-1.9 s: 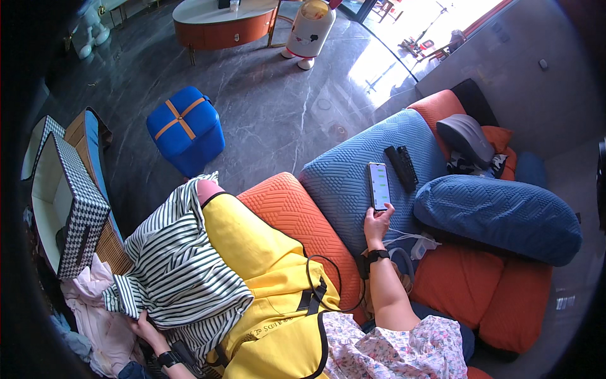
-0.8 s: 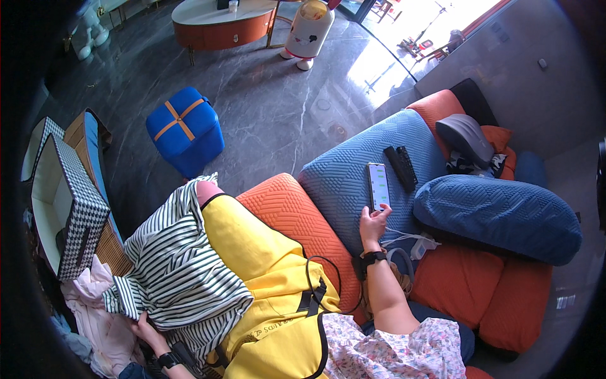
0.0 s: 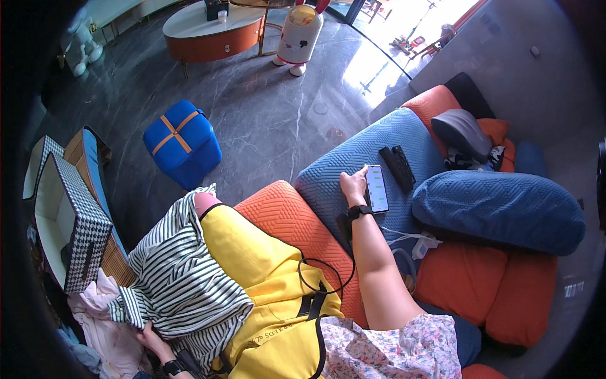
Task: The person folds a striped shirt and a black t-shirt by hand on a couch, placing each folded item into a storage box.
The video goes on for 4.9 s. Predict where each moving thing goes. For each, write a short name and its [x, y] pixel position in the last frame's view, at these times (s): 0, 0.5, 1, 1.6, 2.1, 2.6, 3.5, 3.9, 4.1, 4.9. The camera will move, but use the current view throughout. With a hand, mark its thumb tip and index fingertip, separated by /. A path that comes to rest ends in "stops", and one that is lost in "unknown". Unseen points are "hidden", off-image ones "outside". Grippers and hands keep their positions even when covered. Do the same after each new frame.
black and white striped shirt: [185, 281] [184, 280] [185, 281] [182, 284] [178, 279] [178, 298] [171, 307] [161, 306] [176, 307] [176, 299]
left hand: [147, 319]/[141, 314] [147, 318]/[141, 312] [145, 319]/[141, 314] [104, 324]/[105, 314] [119, 316]/[123, 309] [126, 320]/[124, 313] [132, 351]/[130, 350] [91, 320]/[91, 324] [113, 308]/[108, 311] [127, 317]/[121, 315]
right hand: [345, 172]/[371, 162] [345, 173]/[370, 163] [322, 183]/[342, 167] [274, 210]/[275, 196] [236, 314]/[216, 289] [233, 314]/[220, 294] [211, 274]/[201, 265] [178, 235]/[184, 236] [184, 249]/[172, 237] [223, 233]/[199, 223]

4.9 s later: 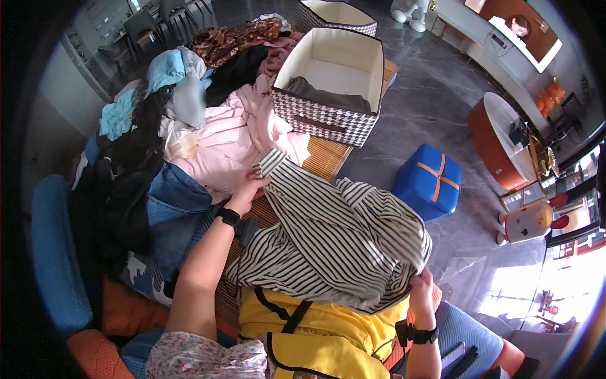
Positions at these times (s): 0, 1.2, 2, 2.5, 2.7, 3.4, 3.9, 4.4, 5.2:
black and white striped shirt: [327, 242] [343, 246] [349, 262] [335, 244] [337, 241] [352, 252] [352, 248] [349, 245] [353, 248]
left hand: [268, 176]/[262, 163] [283, 148]/[287, 147] [320, 223]/[314, 199] [257, 170]/[278, 122] [252, 164]/[252, 138] [356, 316]/[365, 306] [352, 311]/[358, 306] stops
right hand: [412, 275]/[411, 251] [419, 306]/[423, 307] [373, 177]/[375, 168] [365, 226]/[372, 214] [397, 217]/[400, 208] [469, 317]/[469, 318] [463, 335]/[467, 335] [458, 326]/[467, 330] [477, 327]/[475, 332]

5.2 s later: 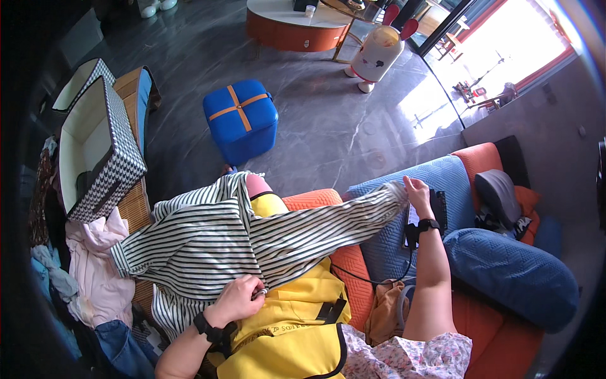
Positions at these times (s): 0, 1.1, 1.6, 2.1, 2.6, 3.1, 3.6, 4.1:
black and white striped shirt: [213, 246] [175, 268] [188, 268] [186, 265] [187, 264] [188, 266] [185, 264] [197, 259]
left hand: [262, 293]/[261, 286] [208, 308]/[205, 296] [134, 276]/[129, 275] [101, 259]/[98, 251] [110, 249]/[114, 248] [118, 248]/[122, 253] [121, 253]/[113, 248] [199, 274]/[174, 255]
right hand: [406, 176]/[411, 179] [218, 298]/[199, 285] [234, 251]/[226, 234] [242, 208]/[243, 206] [238, 198]/[243, 202] [226, 240]/[222, 230] [233, 278]/[230, 275] [219, 208]/[230, 207]

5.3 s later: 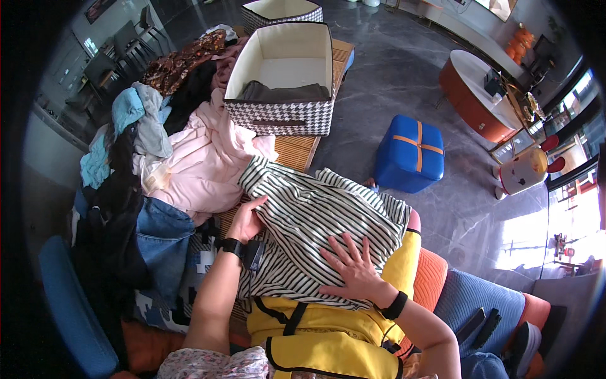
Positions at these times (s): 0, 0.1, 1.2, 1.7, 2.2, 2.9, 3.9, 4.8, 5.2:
black and white striped shirt: [320, 235] [321, 235] [331, 239] [341, 240] [341, 241] [380, 169] [360, 262] stops
left hand: [264, 193]/[273, 191] [268, 195]/[276, 193] [306, 247]/[309, 227] [333, 279]/[339, 242] [320, 246]/[325, 240] [316, 130]/[350, 162] [307, 277]/[311, 281] [316, 287]/[303, 268] [316, 304]/[304, 284]

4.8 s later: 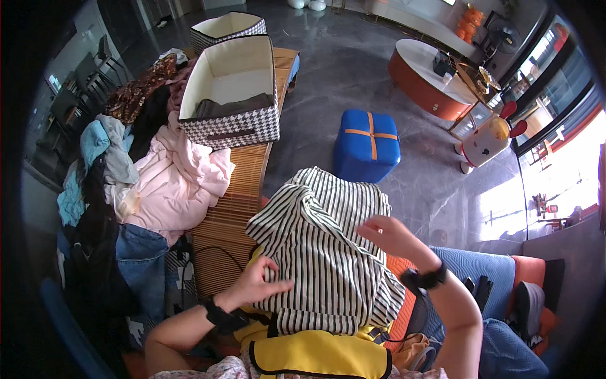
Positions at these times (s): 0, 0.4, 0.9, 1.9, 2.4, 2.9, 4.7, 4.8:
black and white striped shirt: [322, 254] [325, 253] [325, 252] [323, 242] [335, 258] [335, 241] [329, 267] [329, 267]
left hand: [290, 282]/[274, 267] [292, 300]/[278, 282] [301, 255]/[302, 246] [313, 250]/[317, 241] [252, 227]/[294, 254] [290, 262]/[290, 254] [293, 336]/[322, 280] [294, 337]/[324, 282]
right hand: [358, 229]/[365, 229] [310, 218]/[321, 214] [364, 259]/[377, 253] [377, 298]/[367, 275] [391, 266]/[382, 252] [395, 240]/[406, 229] [405, 311]/[406, 299] [405, 310]/[406, 296]

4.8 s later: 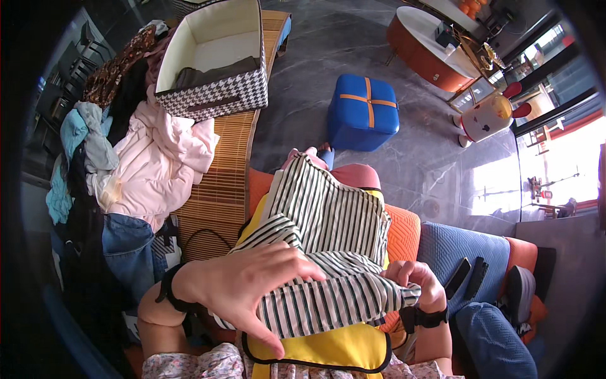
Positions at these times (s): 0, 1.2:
black and white striped shirt: [324, 256] [327, 230]
left hand: [289, 341]/[320, 278] [288, 239]/[299, 227]
right hand: [406, 299]/[407, 284] [391, 225]/[374, 227]

